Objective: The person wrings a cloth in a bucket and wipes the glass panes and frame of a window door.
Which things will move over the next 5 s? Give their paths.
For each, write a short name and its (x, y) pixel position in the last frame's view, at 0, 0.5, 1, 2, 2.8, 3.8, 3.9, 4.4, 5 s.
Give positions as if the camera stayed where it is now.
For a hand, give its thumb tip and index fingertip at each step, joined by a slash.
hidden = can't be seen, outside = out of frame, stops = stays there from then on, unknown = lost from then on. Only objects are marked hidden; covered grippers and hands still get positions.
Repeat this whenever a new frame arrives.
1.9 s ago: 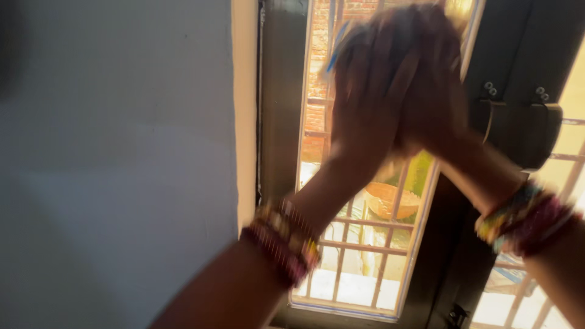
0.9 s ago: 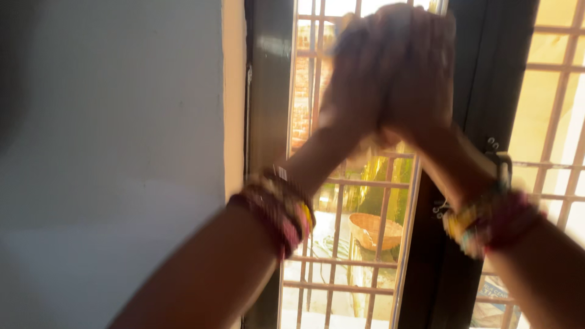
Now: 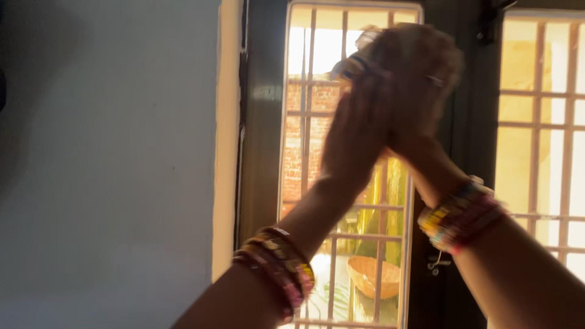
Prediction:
off-white cloth with blue stripes: (388, 59) (384, 29) (422, 107) outside outside (523, 52) (547, 54) outside outside
left hand: (376, 134)/(379, 74) (386, 107)/(388, 19) (448, 170)/(447, 97) (470, 86)/outside (507, 87)/outside (551, 163)/(547, 65) (553, 170)/(573, 72) (561, 108)/outside outside
right hand: (365, 81)/(390, 38) (363, 56)/outside (395, 119)/(432, 70) (431, 25)/outside (468, 26)/outside (504, 90)/(512, 53) (523, 99)/(538, 56) (542, 28)/outside outside

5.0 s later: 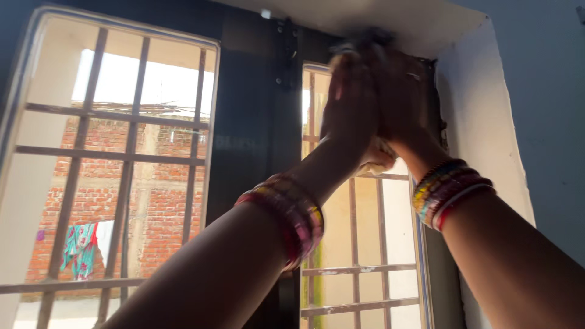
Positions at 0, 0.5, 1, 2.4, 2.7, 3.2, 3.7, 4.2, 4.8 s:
off-white cloth with blue stripes: (370, 69) (412, 134) (362, 142) (190, 127) (192, 50) (196, 110) (127, 227) (65, 288) (70, 309)
left hand: (380, 162)/(364, 75) (398, 213)/(413, 118) (334, 233)/(350, 129) (190, 220)/(153, 94) (190, 170)/(167, 48) (220, 210)/(184, 86) outside/(102, 252) outside/(32, 317) outside
right hand: (362, 80)/(368, 46) (412, 126)/(428, 114) (321, 154)/(362, 114) (132, 188)/(136, 102) (129, 101)/(134, 18) (173, 132)/(192, 74) (94, 305)/(86, 235) outside outside/(53, 327)

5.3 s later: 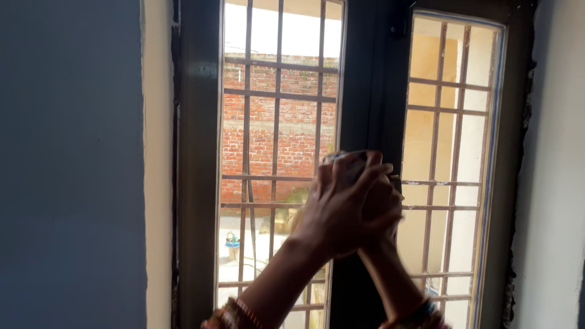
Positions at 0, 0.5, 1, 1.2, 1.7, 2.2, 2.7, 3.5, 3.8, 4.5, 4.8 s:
off-white cloth with blue stripes: (355, 178) (377, 197) (398, 160) (384, 175) (399, 179) (402, 161) (445, 228) (439, 227) (446, 165) (487, 216) (497, 211)
left hand: (396, 225)/(385, 165) (413, 281)/(397, 212) (435, 233)/(394, 167) (432, 259)/(390, 196) (441, 258)/(405, 195) (385, 250)/(386, 224) (390, 247)/(389, 244) (430, 268)/(436, 239) (452, 235)/(460, 204) (455, 237)/(474, 209) (458, 221)/(462, 192)
right hand: (331, 161)/(337, 141) (357, 210)/(362, 185) (369, 180)/(376, 152) (374, 216)/(378, 184) (380, 216)/(391, 178) (382, 178)/(398, 154) (425, 218)/(418, 210) (394, 250)/(404, 228) (401, 189)/(409, 168) (462, 215)/(465, 205) (502, 213)/(507, 193)

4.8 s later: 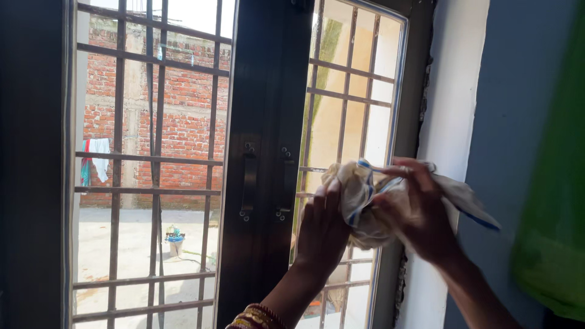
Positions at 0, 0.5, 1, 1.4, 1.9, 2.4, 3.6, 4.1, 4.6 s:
off-white cloth with blue stripes: (373, 203) (340, 112) (374, 118) (377, 41) (390, 125) (359, 154) (193, 272) (109, 165) (54, 123)
left hand: (341, 214)/(342, 183) (350, 181)/(341, 131) (369, 172)/(359, 130) (372, 90)/(371, 42) (358, 160)/(365, 123) (328, 187)/(329, 161) outside/(162, 289) (104, 252)/(58, 215) (75, 212)/(34, 178)
right hand: (377, 204)/(383, 184) (334, 125)/(341, 88) (343, 127)/(355, 101) (374, 43)/(385, 32) (351, 151)/(353, 144) (321, 165)/(325, 154) (152, 265)/(152, 233) (95, 203)/(90, 164) outside

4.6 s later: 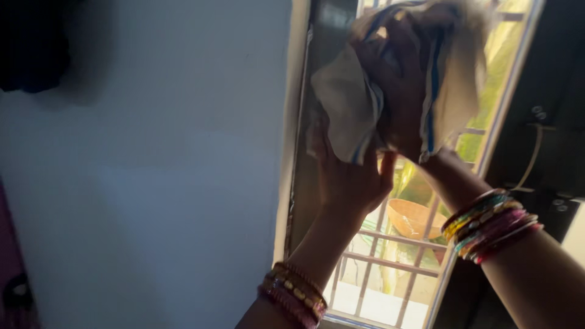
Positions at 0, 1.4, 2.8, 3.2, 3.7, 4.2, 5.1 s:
off-white cloth with blue stripes: (398, 78) (478, 27) outside (507, 249) outside outside outside
left hand: (390, 161)/(367, 128) (443, 72)/(403, 32) (530, 160)/(536, 103) (503, 264)/(496, 220) outside outside outside
right hand: (345, 167)/(334, 127) (432, 53)/outside (506, 155)/(568, 108) (492, 244)/(531, 219) outside outside outside

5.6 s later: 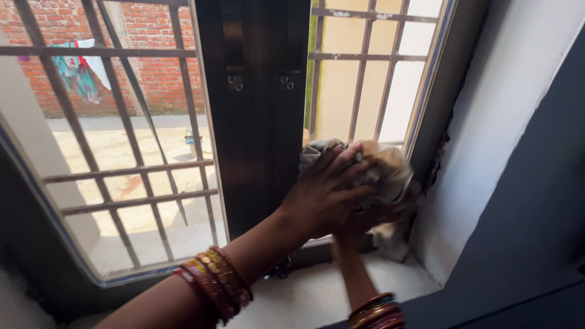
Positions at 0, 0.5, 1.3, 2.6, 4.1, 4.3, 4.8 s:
off-white cloth with blue stripes: (370, 178) (385, 138) (345, 215) (276, 193) outside outside outside
left hand: (360, 207)/(372, 185) (375, 181)/(390, 145) (342, 242)/(351, 233) (250, 114)/(246, 118) (60, 178)/(27, 131) (79, 243)/(33, 218) (17, 250)/outside
right hand: (342, 196)/(369, 183) (381, 166)/(408, 147) (310, 235)/(340, 232) (342, 151)/(320, 116) outside outside outside

